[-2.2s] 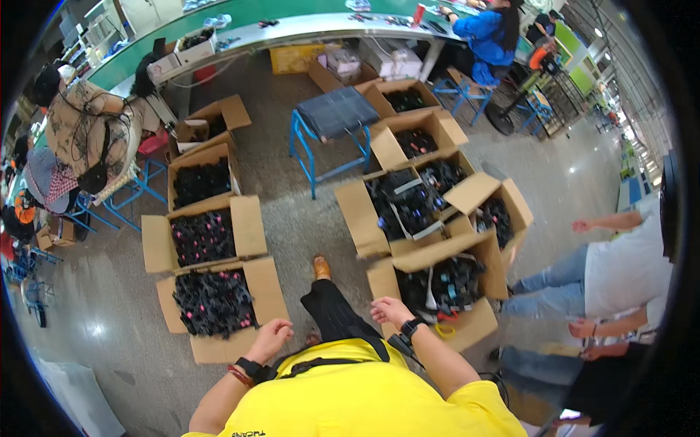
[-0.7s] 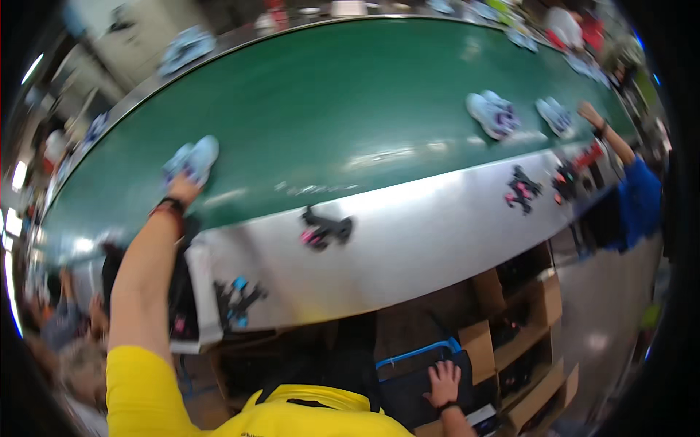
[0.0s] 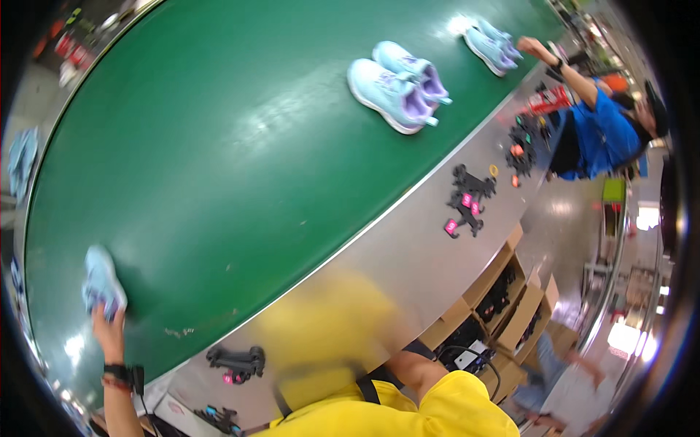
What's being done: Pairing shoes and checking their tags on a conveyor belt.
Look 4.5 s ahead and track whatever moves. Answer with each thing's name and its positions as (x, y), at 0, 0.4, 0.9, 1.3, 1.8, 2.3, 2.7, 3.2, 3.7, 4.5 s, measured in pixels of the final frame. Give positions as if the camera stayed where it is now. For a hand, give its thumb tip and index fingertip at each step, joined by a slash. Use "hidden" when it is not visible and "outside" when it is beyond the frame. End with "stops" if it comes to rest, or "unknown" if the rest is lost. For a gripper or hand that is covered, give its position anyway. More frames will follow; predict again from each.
light blue sneaker, left foot: (92, 293) (181, 197) (195, 206) (204, 223) (204, 224) (211, 219) (208, 223) (197, 211) (201, 214) (198, 219)
light blue sneaker, right foot: (106, 280) (220, 180) (240, 171) (240, 171) (240, 171) (240, 171) (240, 171) (240, 171) (230, 173) (245, 163)
black shoe hanger with pink tag: hidden hidden hidden (474, 181) (478, 176) (302, 255) (283, 261) (260, 281) (259, 248) (242, 252)
left hand: (118, 313)/(102, 302) (230, 235)/(220, 217) (214, 258)/(213, 239) (240, 257)/(239, 247) (243, 255)/(239, 248) (250, 257)/(248, 249) (247, 258)/(244, 250) (218, 256)/(222, 240) (246, 277)/(233, 255) (227, 277)/(230, 260)
right hand: (378, 353)/(374, 347) (378, 321)/(370, 313) (475, 304)/(469, 306) (481, 201)/(484, 177) (488, 174)/(495, 174) (310, 251)/(306, 252) (287, 255)/(284, 257) (263, 281)/(275, 282) (277, 195)/(253, 185) (278, 214)/(275, 207)

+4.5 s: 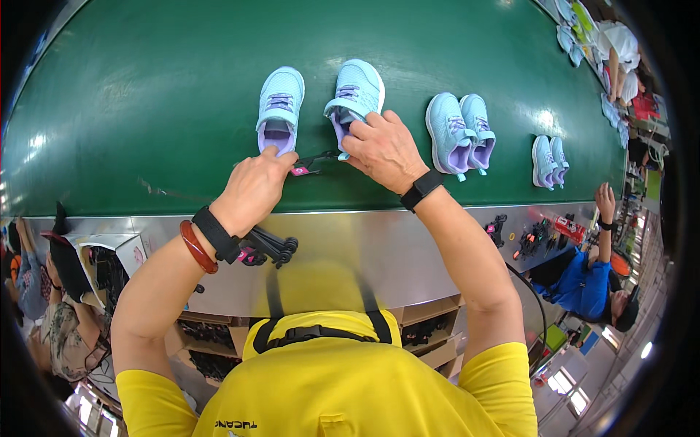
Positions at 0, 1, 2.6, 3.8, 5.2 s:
light blue sneaker, left foot: (280, 111) (306, 101) (268, 88) stops
light blue sneaker, right foot: (354, 104) (348, 106) (315, 108) stops
light blue sneaker, left foot: (447, 133) (447, 133) (405, 132) (408, 127) (397, 121)
black shoe hanger with pink tag: (313, 164) (319, 177) (274, 166) stops
black shoe hanger with pink tag: hidden hidden (462, 214) (430, 201) (431, 175)
left hand: (276, 172)/(288, 160) (283, 176)/(309, 156) (415, 182)/(421, 176) (405, 180)/(428, 168) (386, 176)/(407, 161)
right hand: (351, 156)/(355, 150) (354, 156)/(348, 147) (452, 227)/(450, 204) (426, 207)/(412, 189) (433, 156)/(432, 151)

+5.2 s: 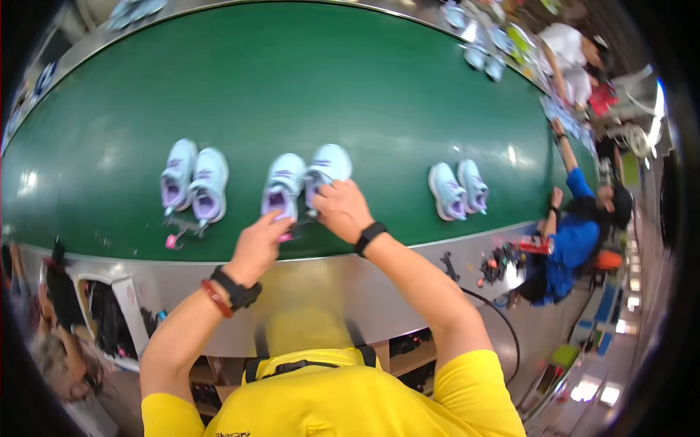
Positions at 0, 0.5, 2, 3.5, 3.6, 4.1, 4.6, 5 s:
light blue sneaker, left foot: (283, 188) (241, 178) (200, 184) stops
light blue sneaker, right foot: (327, 177) (239, 181) stops
light blue sneaker, left foot: (446, 191) (444, 189) (364, 162) (335, 181) (335, 180) (336, 182) (328, 191) (327, 192)
light blue sneaker, right foot: (472, 186) (474, 183) (399, 184) (399, 184) (399, 184) (399, 184) (396, 183) (380, 185)
black shoe hanger with pink tag: (296, 227) (269, 230) hidden (224, 231) stops
black shoe hanger with pink tag: (445, 267) (445, 267) (454, 268) (370, 234) (368, 233) (359, 243) (349, 223) (350, 223)
left hand: (271, 234)/(287, 219) (228, 234)/(250, 208) (349, 191)/(353, 180) (337, 221)/(342, 216) (337, 221)/(343, 215) (342, 229)/(352, 219) (325, 231)/(336, 217) (323, 227)/(331, 218)
right hand: (316, 212)/(314, 207) (433, 210)/(448, 189) (426, 285)/(442, 266) (367, 250)/(366, 229) (365, 250)/(366, 229) (369, 245)/(358, 231) (383, 213)/(388, 198) (367, 220)/(376, 212)

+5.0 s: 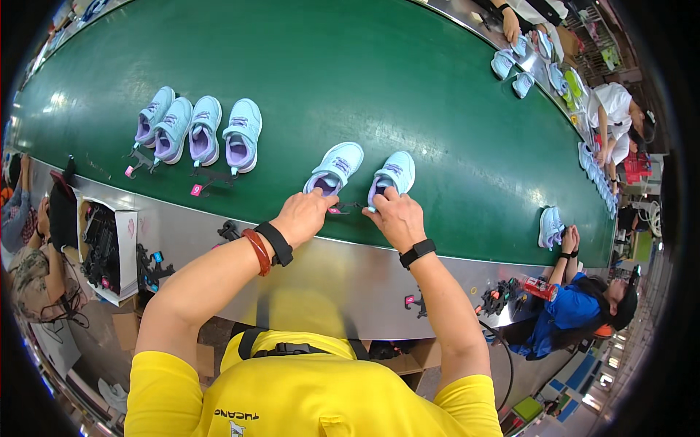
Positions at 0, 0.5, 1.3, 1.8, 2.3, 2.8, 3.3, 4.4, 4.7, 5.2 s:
light blue sneaker, left foot: (334, 172) (336, 168) (278, 126) stops
light blue sneaker, right foot: (392, 180) (377, 165) (328, 139) stops
light blue sneaker, left foot: (547, 228) (547, 228) (547, 228) (547, 228) (547, 228) (547, 228) (539, 222) (390, 155) (372, 150) (362, 144)
light blue sneaker, right foot: (557, 225) (557, 225) (557, 225) (557, 225) (557, 225) (557, 225) (547, 220) (416, 154) (386, 148) (386, 148)
black shoe hanger with pink tag: (347, 209) (343, 206) (290, 172) stops
black shoe hanger with pink tag: (418, 304) (418, 304) (418, 304) (422, 297) (472, 274) (544, 232) (541, 226) (405, 172) (388, 212) (374, 202)
left hand: (321, 206)/(332, 200) (316, 204)/(336, 196) (229, 263)/(248, 233) (273, 272)/(287, 260) (292, 276)/(305, 256) (287, 256)/(289, 227) (332, 215)/(344, 202) (350, 201)/(365, 187) (343, 186)/(353, 174) (349, 181)/(356, 178)
right hand: (369, 212)/(380, 207) (364, 199)/(367, 189) (432, 299)/(442, 289) (412, 303)/(420, 296) (450, 278)/(453, 273) (536, 241)/(539, 235) (536, 236)/(542, 234) (388, 178)/(396, 168) (368, 218)/(377, 212) (365, 216)/(364, 208)

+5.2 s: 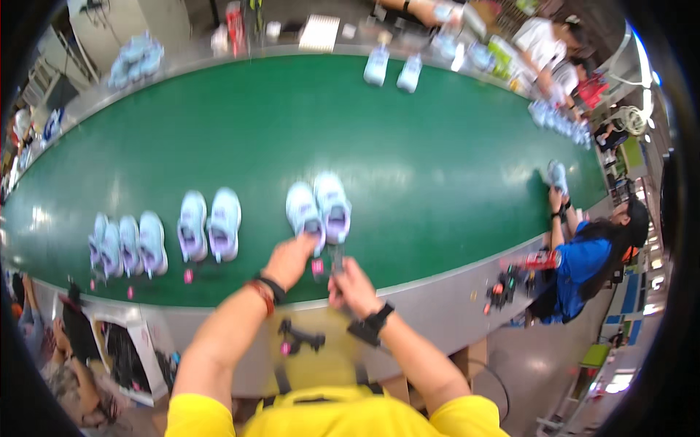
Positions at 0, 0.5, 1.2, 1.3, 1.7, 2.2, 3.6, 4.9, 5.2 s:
light blue sneaker, left foot: (305, 215) (289, 227) (290, 229) (285, 233) (278, 236) (271, 230) (244, 230) (205, 237) (205, 237)
light blue sneaker, right foot: (332, 206) (332, 206) (332, 206) (332, 206) (312, 216) (317, 217) (270, 222) stops
light blue sneaker, right foot: (409, 74) (409, 74) (409, 74) (409, 74) (409, 74) (409, 74) (409, 74) (439, 172) (447, 193)
black shoe hanger with pink tag: (332, 263) (321, 277) (306, 286) (301, 284) (293, 268) (294, 257) (262, 268) (221, 273) (221, 273)
left hand: (311, 248)/(317, 243) (300, 261)/(306, 255) (299, 280)/(308, 268) (295, 282)/(297, 270) (280, 273)/(293, 257) (277, 265)/(288, 253) (242, 291)/(251, 260) (351, 316)/(359, 296) (356, 321)/(362, 303)
right hand: (337, 274)/(334, 267) (325, 281)/(321, 277) (311, 281)/(308, 282) (315, 262)/(313, 255) (318, 251)/(316, 243) (315, 254)/(322, 246) outside (475, 183)/(480, 172) (471, 202)/(477, 175)

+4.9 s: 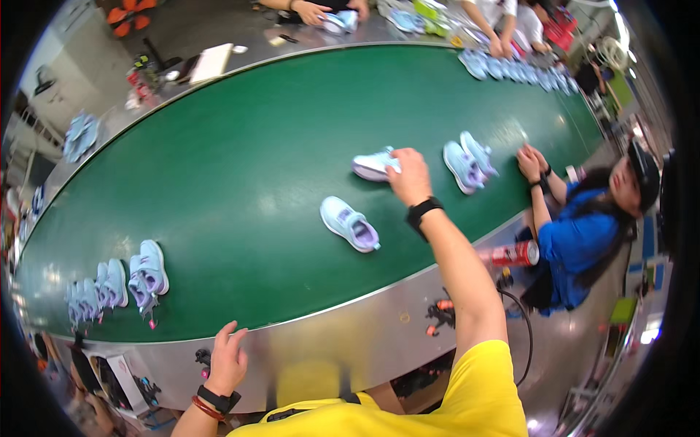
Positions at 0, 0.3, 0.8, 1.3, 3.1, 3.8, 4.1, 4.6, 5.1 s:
light blue sneaker, left foot: (349, 224) (349, 224) (323, 242) (183, 280) (206, 262) (206, 262) (200, 268) (197, 275) (192, 281)
light blue sneaker, right foot: (376, 166) (389, 188) (383, 203) (245, 258) (210, 269) stops
black shoe hanger with pink tag: hidden hidden hidden hidden (224, 363) (212, 323) (203, 314) (208, 318) (197, 334)
stack of black shoe hangers: (205, 361) (205, 361) (225, 365) (214, 368) stops
left hand: (240, 351)/(243, 332) (248, 355)/(250, 338) (207, 359)/(207, 347) (205, 371)/(196, 353) (212, 358)/(218, 356) (178, 329)/(174, 314) (188, 309)/(185, 295) (191, 307)/(188, 301) (184, 309)/(183, 306)
right hand: (388, 177)/(395, 161) (399, 199)/(400, 163) (372, 228)/(377, 207) (226, 297)/(225, 284) (236, 369)/(240, 363) (224, 335)/(225, 314) (212, 326)/(213, 307) (216, 331)/(215, 312) (205, 337)/(197, 323)

